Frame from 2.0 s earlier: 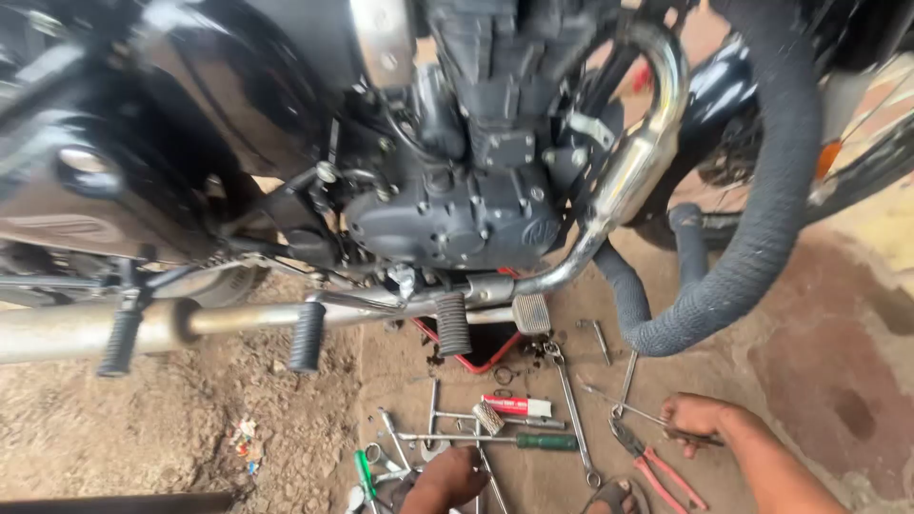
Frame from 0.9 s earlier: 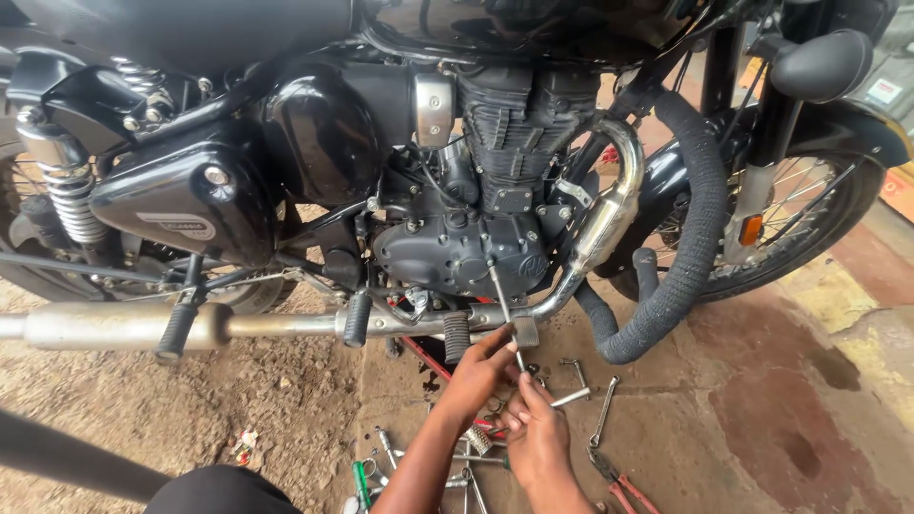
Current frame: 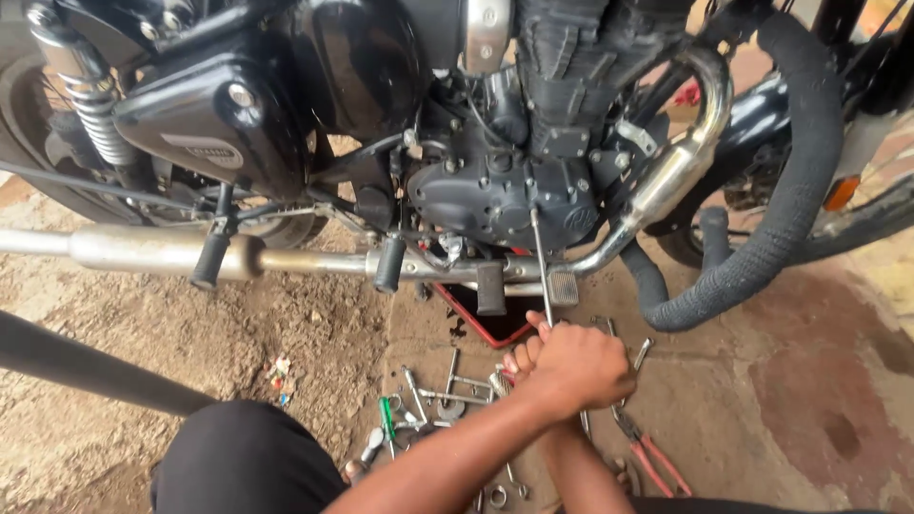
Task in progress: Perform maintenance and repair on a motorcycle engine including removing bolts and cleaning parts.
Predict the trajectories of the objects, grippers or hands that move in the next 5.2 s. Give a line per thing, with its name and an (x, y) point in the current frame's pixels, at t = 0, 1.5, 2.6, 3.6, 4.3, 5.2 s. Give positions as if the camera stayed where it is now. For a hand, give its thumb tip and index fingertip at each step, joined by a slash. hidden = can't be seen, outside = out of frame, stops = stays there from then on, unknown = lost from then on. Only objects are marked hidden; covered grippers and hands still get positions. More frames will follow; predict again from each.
steel T-handle socket wrench: (546, 297) (553, 288) (543, 300) (524, 318) (519, 310) (515, 301)
left hand: (617, 374)/(597, 370) (555, 278)/(564, 287) (557, 270)/(565, 278) (532, 299)/(530, 315) (590, 379)/(563, 373) (522, 305)/(507, 310)
right hand: (546, 340)/(531, 316) (577, 390)/(620, 354) (581, 419)/(576, 373) (520, 353)/(513, 353) (514, 359)/(504, 353) (521, 375)/(519, 371)

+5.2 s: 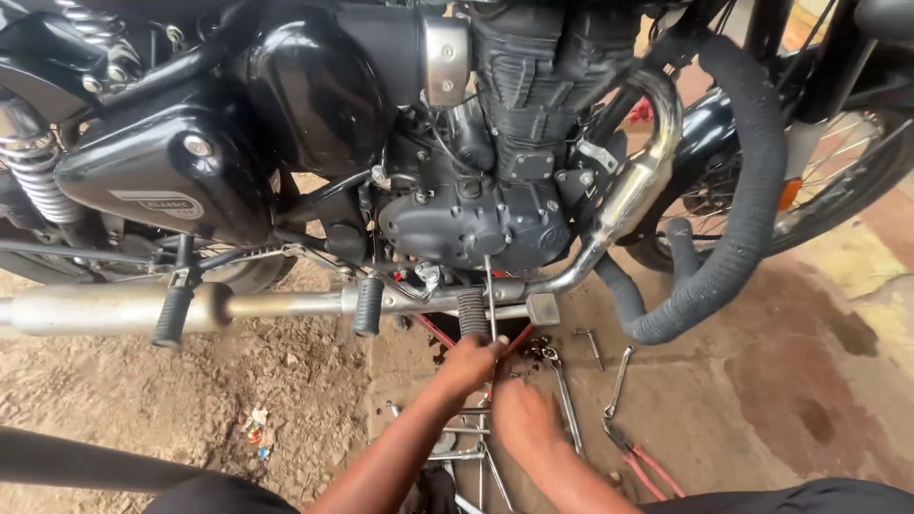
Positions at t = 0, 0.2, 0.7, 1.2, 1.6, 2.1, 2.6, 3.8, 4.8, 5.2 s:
steel T-handle socket wrench: (494, 328) (501, 336) (510, 334) (496, 335) (494, 343) (492, 338) (491, 337) (495, 343) (480, 321) (476, 319)
left hand: (502, 332)/(488, 338) (507, 330)/(509, 344) (511, 322)/(522, 336) (508, 324)/(512, 329) (505, 329)/(514, 332) (505, 313)/(507, 319) (503, 311)/(503, 317) (498, 308)/(505, 310) (566, 359)/(526, 367) (558, 392)/(519, 404)
right hand: (507, 402)/(505, 398) (519, 412)/(537, 365) (507, 460)/(511, 404) (526, 431)/(512, 414) (511, 404)/(500, 400) (520, 450)/(523, 420) (521, 450)/(529, 413) (497, 437)/(526, 397) (475, 375)/(458, 376) (469, 383)/(467, 367)

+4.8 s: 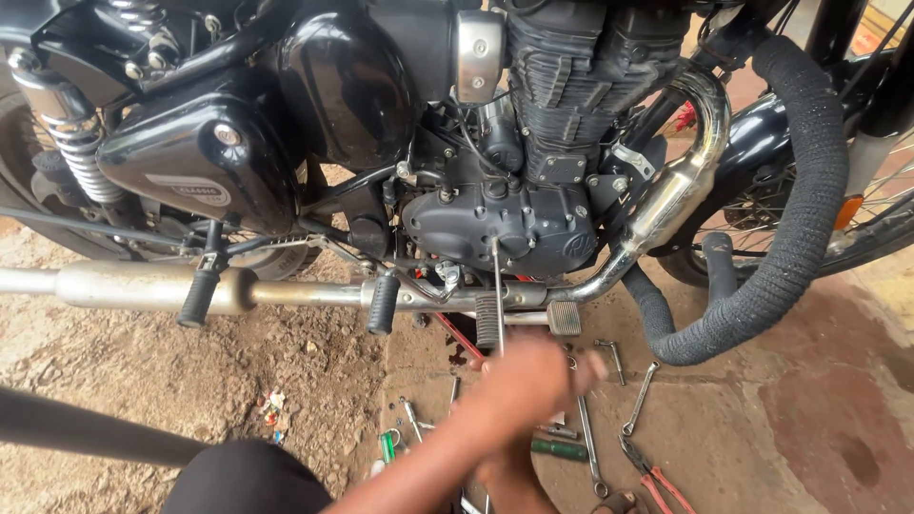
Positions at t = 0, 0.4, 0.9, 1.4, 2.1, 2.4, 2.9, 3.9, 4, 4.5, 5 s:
steel T-handle socket wrench: (500, 317) (496, 314) (496, 305) (508, 302) (508, 310) (490, 294) (494, 306) (502, 317) (502, 313) (500, 324) (502, 326)
left hand: (587, 361)/(544, 367) (578, 395)/(536, 404) (471, 300)/(472, 314) (515, 292)/(518, 304) (508, 288)/(509, 295) (500, 273)/(503, 286) (510, 277)/(508, 292) (517, 283)/(515, 295) (515, 283)/(513, 295) stops
right hand: (491, 371)/(474, 371) (485, 378)/(483, 362) (502, 367)/(507, 355) (535, 413)/(581, 362) (477, 434)/(522, 366) (516, 432)/(545, 379) (501, 447)/(527, 405) (514, 455)/(529, 401) (547, 450)/(559, 412) (531, 455)/(548, 411) (528, 448)/(548, 401)

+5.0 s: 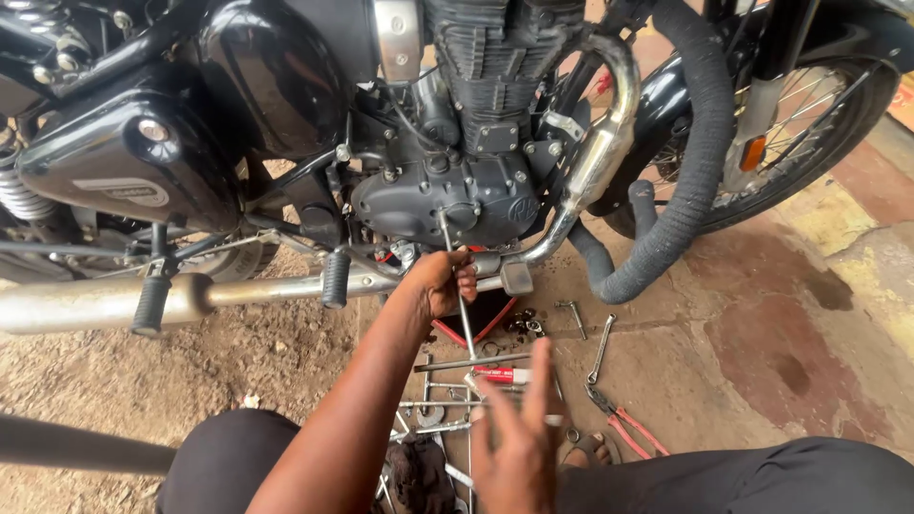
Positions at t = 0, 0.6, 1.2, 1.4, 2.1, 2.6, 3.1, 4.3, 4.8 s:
steel T-handle socket wrench: (460, 294) (462, 294) (461, 290) (465, 288) (462, 294) (496, 308) (506, 304) (503, 287) (500, 291)
left hand: (465, 245)/(466, 260) (463, 246)/(468, 258) (465, 243)/(466, 255) (465, 240)/(468, 253) (462, 246)/(466, 256) (502, 257)/(508, 269) (505, 254)/(513, 265) (510, 254)/(516, 268) (507, 247)/(512, 264)
right hand: (488, 395)/(504, 352) (493, 410)/(474, 367) (509, 389)/(521, 356) (461, 424)/(462, 373) (473, 416)/(468, 368) (507, 366)/(505, 341) (532, 354)/(517, 339) (474, 409)/(511, 350) (567, 386)/(566, 372)

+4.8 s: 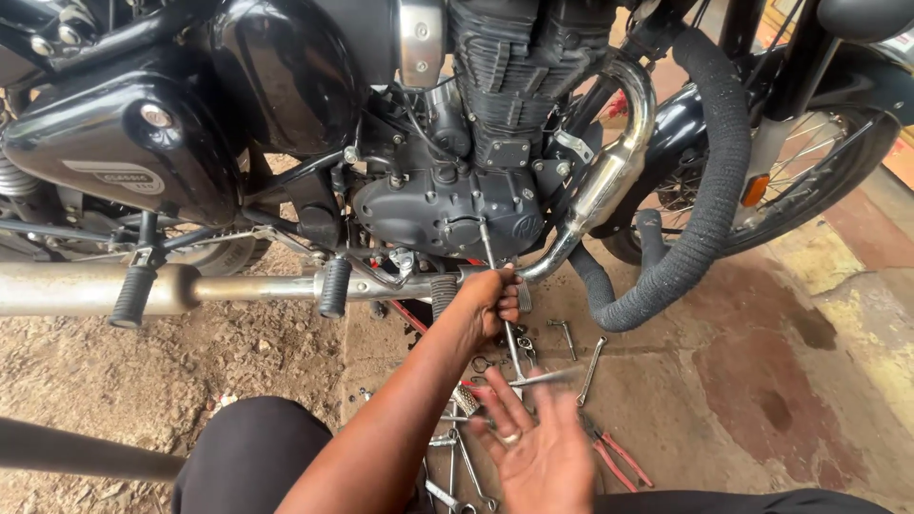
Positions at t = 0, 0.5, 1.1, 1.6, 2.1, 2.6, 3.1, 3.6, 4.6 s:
steel T-handle socket wrench: (503, 308) (506, 310) (501, 308) (497, 317) (485, 340) (481, 342) (480, 340) (478, 329) (474, 332)
left hand: (513, 265)/(517, 282) (514, 262)/(518, 278) (505, 263)/(511, 275) (497, 267)/(507, 284) (485, 288)/(493, 305) (484, 288)/(491, 305) (483, 287)/(492, 304) (484, 296)/(491, 309) (486, 290)/(486, 302)
right hand: (566, 411)/(564, 395) (560, 405)/(541, 394) (509, 430)/(528, 394) (540, 415)/(554, 393) (497, 393)/(487, 381) (495, 379)/(477, 370) (496, 378)/(477, 370) (503, 430)/(507, 414) (515, 434)/(540, 399)

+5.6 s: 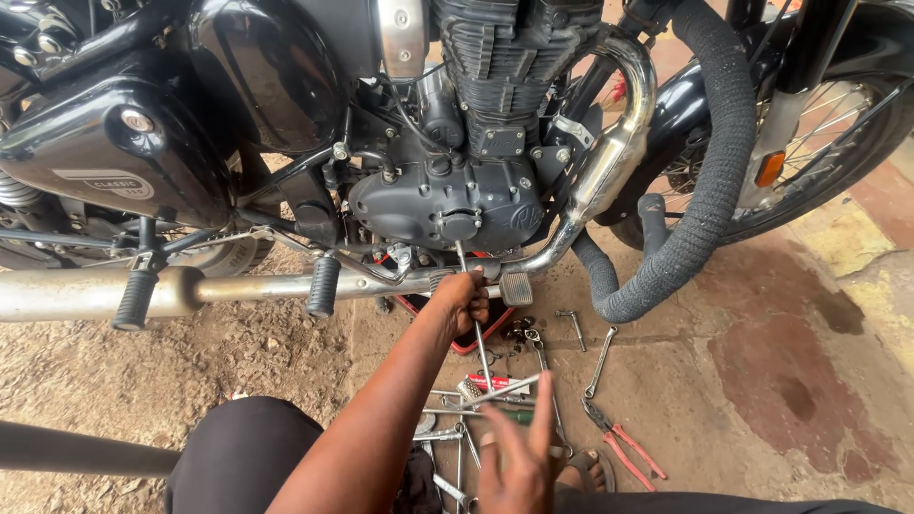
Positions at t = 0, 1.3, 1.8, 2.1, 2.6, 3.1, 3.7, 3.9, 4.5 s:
steel T-handle socket wrench: (476, 326) (476, 323) (502, 339) (523, 331) (478, 319) (466, 312) (476, 316) (468, 313) (601, 389)
left hand: (480, 266)/(486, 281) (473, 256)/(484, 272) (452, 217)/(460, 232) (454, 219)/(462, 232) (439, 228)/(466, 241) (453, 239)/(471, 250) (455, 230)/(479, 243) (443, 220)/(471, 235) (434, 223)/(454, 235)
right hand: (492, 436)/(488, 408) (528, 401)/(491, 410) (528, 383)/(503, 377) (556, 381)/(528, 375) (496, 362)/(472, 356) (457, 367)/(460, 356) (492, 356)/(469, 343) (468, 362)/(466, 342) (637, 423)/(629, 412)

